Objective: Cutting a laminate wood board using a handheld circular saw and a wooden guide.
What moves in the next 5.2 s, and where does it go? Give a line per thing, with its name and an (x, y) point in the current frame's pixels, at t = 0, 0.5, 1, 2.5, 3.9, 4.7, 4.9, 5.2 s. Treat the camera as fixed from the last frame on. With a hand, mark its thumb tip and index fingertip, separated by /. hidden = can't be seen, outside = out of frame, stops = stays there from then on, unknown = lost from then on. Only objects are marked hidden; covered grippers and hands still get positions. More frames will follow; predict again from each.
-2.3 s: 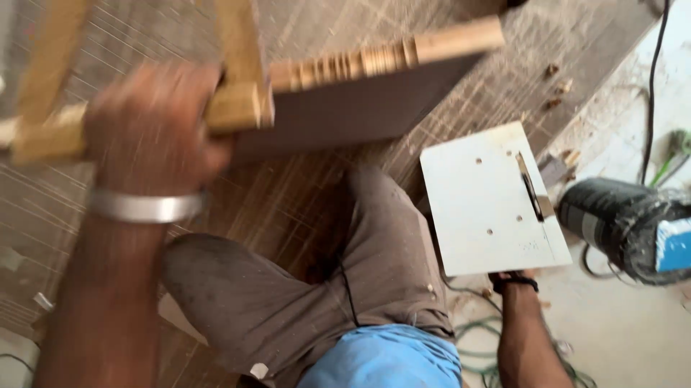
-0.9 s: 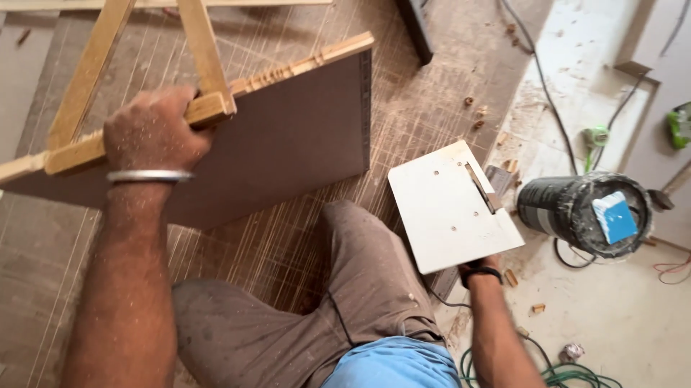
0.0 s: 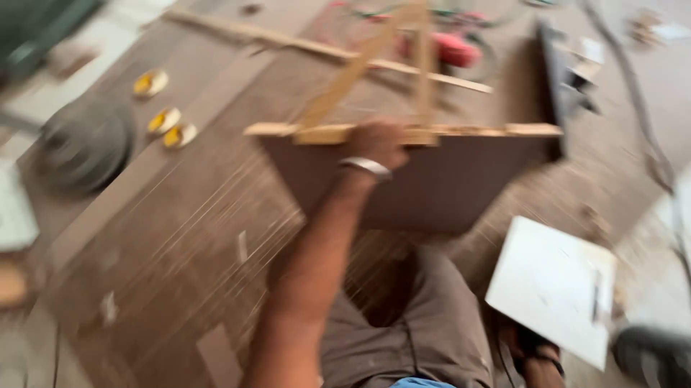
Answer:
brown laminate board: (416, 178) (414, 193) (417, 217) (417, 198) (449, 197) (411, 238) (403, 236) (403, 242)
triangular wooden guide: (383, 86) (390, 105) (390, 140) (311, 172) (303, 193) (309, 268) (307, 271) (307, 281)
teal circular saw with white base plate: (553, 291) (548, 279) (542, 264) stops
left hand: (395, 147)/(397, 138) (406, 153)/(403, 143) (408, 191)/(404, 183) (308, 213)/(297, 186) (314, 232)/(317, 197) (325, 316)/(314, 307) (322, 321)/(313, 316) (324, 337)/(314, 329)

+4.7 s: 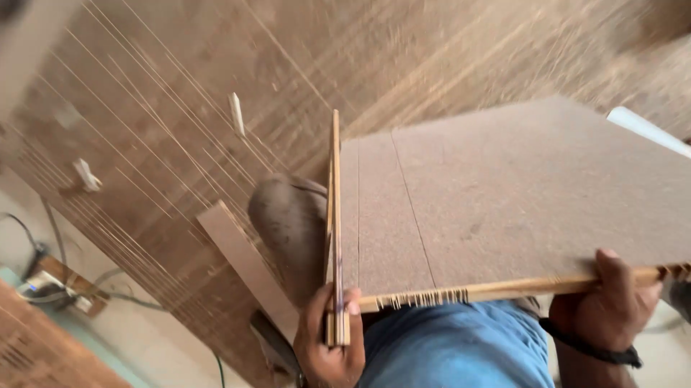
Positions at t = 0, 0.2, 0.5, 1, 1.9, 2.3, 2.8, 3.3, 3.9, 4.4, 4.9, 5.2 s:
brown laminate board: (502, 205) (478, 187) (472, 192) (523, 174) (553, 156) (552, 160) (544, 164) (549, 158) (558, 176) (533, 173) (534, 168) (544, 162)
triangular wooden guide: (335, 226) (331, 222) (329, 228) (349, 195) (344, 144) (348, 151) (246, 170) (314, 153) (233, 126) (254, 180) (256, 141) (259, 146)
left hand: (354, 302)/(339, 284) (348, 298)/(335, 288) (348, 310)/(335, 298) (370, 282)/(353, 241) (394, 200)/(412, 178) (385, 205)/(430, 182) (312, 208)/(319, 177) (365, 196)/(378, 167) (286, 194)/(264, 164) (342, 256)/(321, 200) (353, 228)/(348, 177) (353, 228)/(323, 163)
right hand: (606, 251)/(624, 245) (602, 258)/(596, 285) (591, 269)/(580, 281) (633, 198)/(623, 210) (594, 95)/(637, 113) (594, 112)/(635, 115) (602, 108)/(681, 119) (594, 107)/(661, 110) (601, 126)/(687, 101) (592, 143)/(595, 113) (588, 145)/(595, 114) (557, 155)/(594, 109)

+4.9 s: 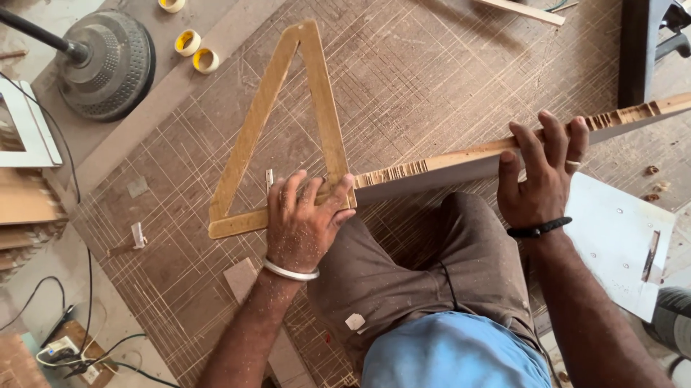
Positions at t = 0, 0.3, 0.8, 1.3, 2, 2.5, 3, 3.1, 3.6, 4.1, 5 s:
brown laminate board: (475, 164) (481, 160) (505, 156) (492, 162) (463, 166) (480, 162) (438, 165) (410, 169) (383, 187) (379, 185) (373, 184)
triangular wooden guide: (289, 151) (292, 152) (292, 149) (292, 155) (273, 164) (285, 162) (281, 162) (278, 161) (303, 192) (305, 182) (301, 181)
teal circular saw with white base plate: (621, 242) (621, 242) (621, 242) (621, 242) (587, 219) (626, 226) (682, 235) (616, 230) (471, 236) (468, 216) (468, 158)
left hand: (354, 215)/(350, 176) (354, 211)/(333, 165) (352, 213)/(335, 171) (350, 219)/(334, 179) (333, 230)/(318, 190) (354, 216)/(337, 177) (345, 206)/(328, 171) (345, 204)/(326, 167) (336, 187)/(328, 165) (328, 196)/(327, 184) (327, 193)/(325, 184)
right hand: (509, 149)/(514, 132) (498, 162)/(512, 128) (643, 286)/(666, 271) (572, 321)/(549, 313) (585, 275)/(583, 266) unknown

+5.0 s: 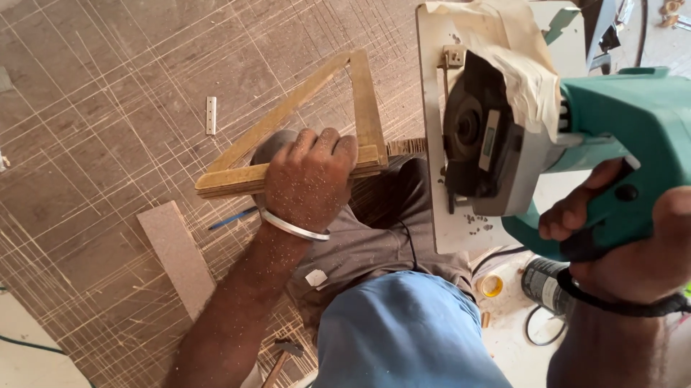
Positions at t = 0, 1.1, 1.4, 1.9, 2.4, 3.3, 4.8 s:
triangular wooden guide: (313, 127) (319, 126) (322, 128) (323, 129) (324, 124) (335, 122) (339, 123)
teal circular saw with white base plate: (545, 135) (544, 184) (540, 172) (534, 147) (535, 177) (540, 126) (533, 185)
left hand: (347, 149)/(345, 138) (349, 152)/(349, 142) (352, 153)/(353, 141) (345, 154)/(350, 148) (353, 147)/(354, 135) (358, 169)/(358, 135) (370, 166)/(357, 137)
right hand: (678, 204)/(598, 201) (679, 297)/(598, 275) (663, 279)/(586, 264) (654, 235)/(580, 222) (655, 293)/(578, 274) (670, 207)/(588, 198) (643, 296)/(574, 279)

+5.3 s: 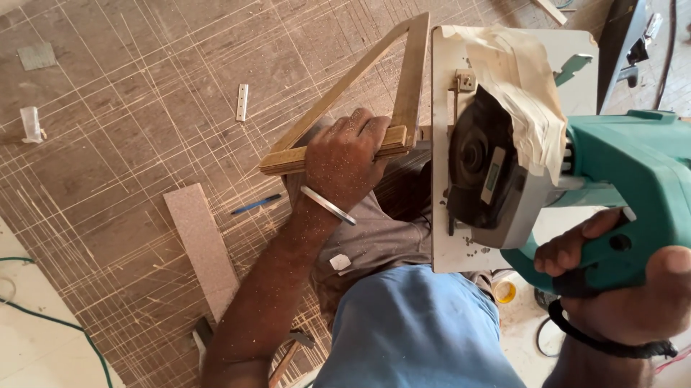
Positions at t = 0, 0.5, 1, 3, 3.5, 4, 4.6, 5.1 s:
brown laminate board: (425, 134) (422, 135) (422, 130) (562, 115) (552, 123) (538, 138) (489, 145) (525, 98)
triangular wooden guide: (365, 106) (364, 105) (365, 101) (411, 90) (385, 119) (359, 116) (335, 123) (403, 56)
teal circular saw with white base plate: (554, 160) (546, 127) (541, 153) hidden hidden hidden (678, 171) (660, 183)
left hand: (388, 154)/(383, 118) (384, 157)/(382, 119) (396, 147)/(381, 120) (408, 160)/(389, 140) (420, 201)/(400, 186) (399, 199)/(385, 176) (348, 184)/(327, 181) (400, 92)/(371, 106)
right hand: (663, 251)/(590, 240) (664, 203)/(590, 204) (674, 260)/(596, 255) unknown

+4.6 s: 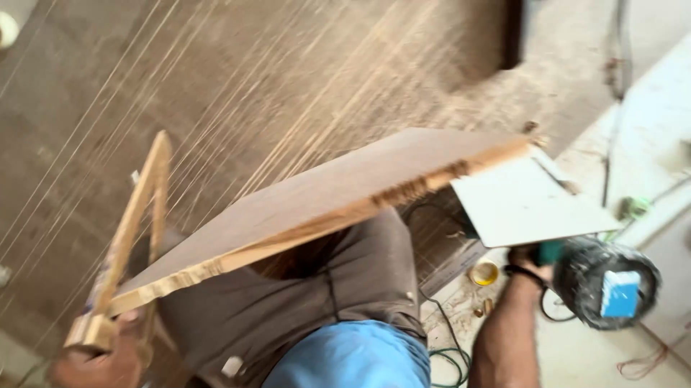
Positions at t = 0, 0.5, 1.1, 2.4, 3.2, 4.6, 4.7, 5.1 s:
brown laminate board: (340, 199) (339, 156) (344, 109) hidden (355, 140) (570, 91) (534, 130) (482, 159)
triangular wooden guide: (135, 242) (150, 179) (136, 66) outside (16, 238) hidden hidden hidden
teal circular saw with white base plate: (531, 203) (512, 219) (507, 262) (487, 286) (487, 286) (487, 286) (487, 286) hidden
left hand: (131, 317)/(116, 315) (143, 225)/(122, 244) (148, 105)/(125, 103) (26, 184)/outside (238, 166)/(253, 122) (488, 256)/(537, 152) (472, 273)/(509, 200) (448, 296)/(485, 246)
right hand: (551, 247)/(549, 237) (504, 253)/(499, 245) (498, 255)/(488, 243) unknown

